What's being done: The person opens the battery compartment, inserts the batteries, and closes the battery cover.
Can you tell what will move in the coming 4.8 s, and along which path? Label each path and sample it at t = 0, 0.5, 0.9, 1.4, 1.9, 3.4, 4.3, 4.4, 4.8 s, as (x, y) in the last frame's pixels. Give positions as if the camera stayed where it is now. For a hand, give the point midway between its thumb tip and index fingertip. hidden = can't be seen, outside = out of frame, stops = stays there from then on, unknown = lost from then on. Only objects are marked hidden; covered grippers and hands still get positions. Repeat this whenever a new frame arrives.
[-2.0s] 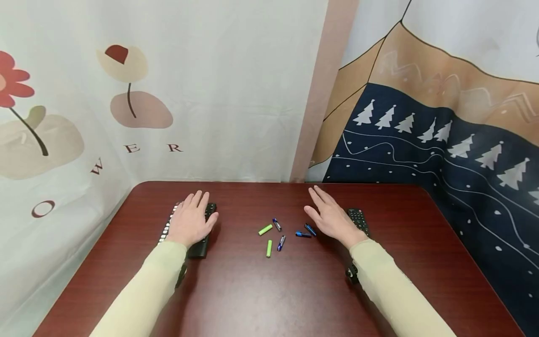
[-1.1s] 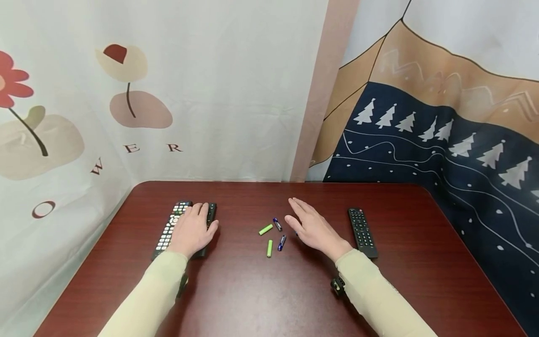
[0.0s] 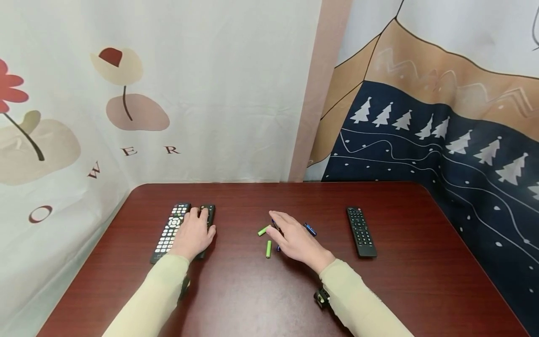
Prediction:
slim black remote control: (208, 222) (209, 222) (211, 222) (220, 215) (228, 220) (243, 212) (241, 220) stops
left hand: (201, 217) (199, 217) (200, 217) (210, 207) (219, 202) (231, 198) (228, 195) stops
right hand: (261, 221) (255, 223) (252, 224) (250, 224) (246, 224) (237, 229) (238, 238) stops

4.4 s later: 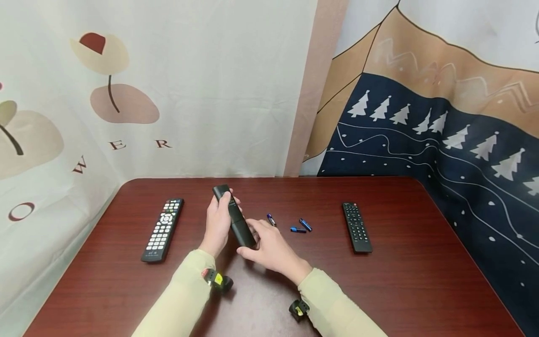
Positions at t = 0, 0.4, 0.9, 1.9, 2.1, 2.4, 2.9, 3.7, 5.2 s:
black battery cover: (245, 235) (243, 232) (242, 237) (242, 239) (241, 239) (243, 235) (244, 238) (246, 238) (267, 237)
right hand: (233, 236) (235, 238) (236, 238) (236, 239) (234, 237) (233, 234) (231, 236) (235, 236) (257, 234)

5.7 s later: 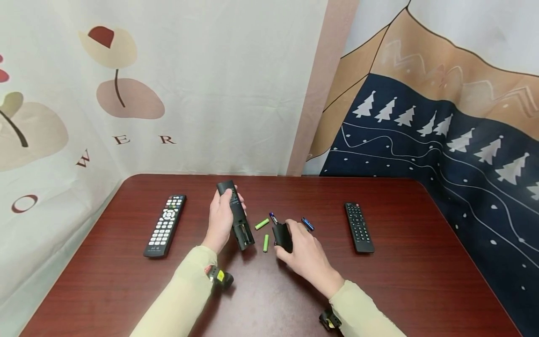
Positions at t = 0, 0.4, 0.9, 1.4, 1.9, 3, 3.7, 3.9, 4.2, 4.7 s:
black battery cover: (283, 237) (291, 239) (298, 241) (307, 242) (312, 244) (313, 245) hidden hidden hidden hidden
right hand: (274, 235) (284, 236) (291, 240) (301, 245) (309, 249) (310, 248) (303, 236) (300, 233) (295, 232) (292, 231)

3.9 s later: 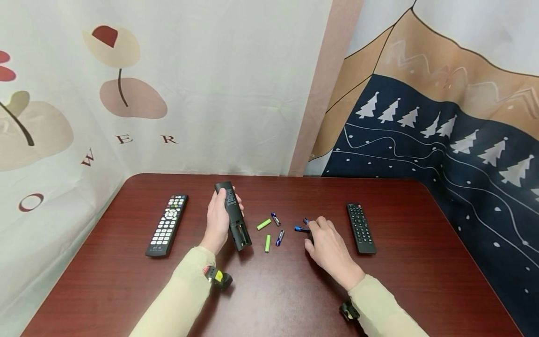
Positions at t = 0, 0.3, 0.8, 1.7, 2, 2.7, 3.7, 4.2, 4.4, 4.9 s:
blue and black battery: (302, 229) (302, 229) (298, 229) (296, 233) (295, 233) (291, 229) (282, 229) (275, 229) (271, 229) (264, 229)
right hand: (302, 234) (297, 233) (294, 232) (290, 232) (289, 230) (282, 227) (273, 230) (265, 231) (262, 231) (253, 232)

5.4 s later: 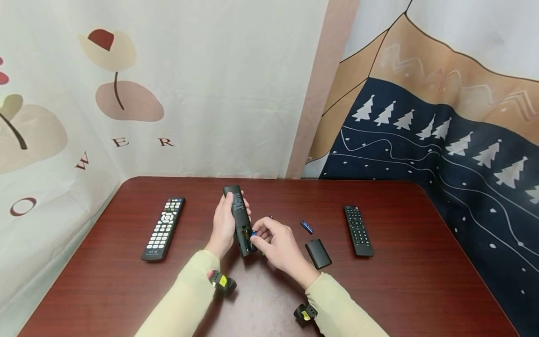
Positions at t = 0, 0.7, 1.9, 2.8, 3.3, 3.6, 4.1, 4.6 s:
blue and black battery: (254, 234) (248, 238) (243, 239) stops
right hand: (246, 236) (241, 236) (234, 239) (232, 241) (241, 238) (248, 235) (260, 230) (270, 227)

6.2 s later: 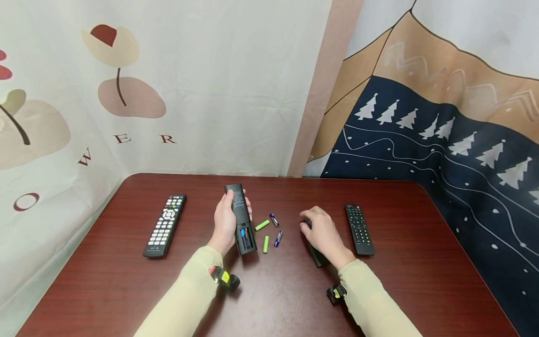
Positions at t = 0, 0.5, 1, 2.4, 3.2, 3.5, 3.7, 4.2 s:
blue and black battery: (307, 223) (306, 222) (306, 222) (301, 220) (294, 220) (290, 222) (287, 223) (281, 226)
right hand: (294, 220) (296, 222) (296, 223) (291, 221) (284, 222) (279, 224) (277, 225) (272, 228)

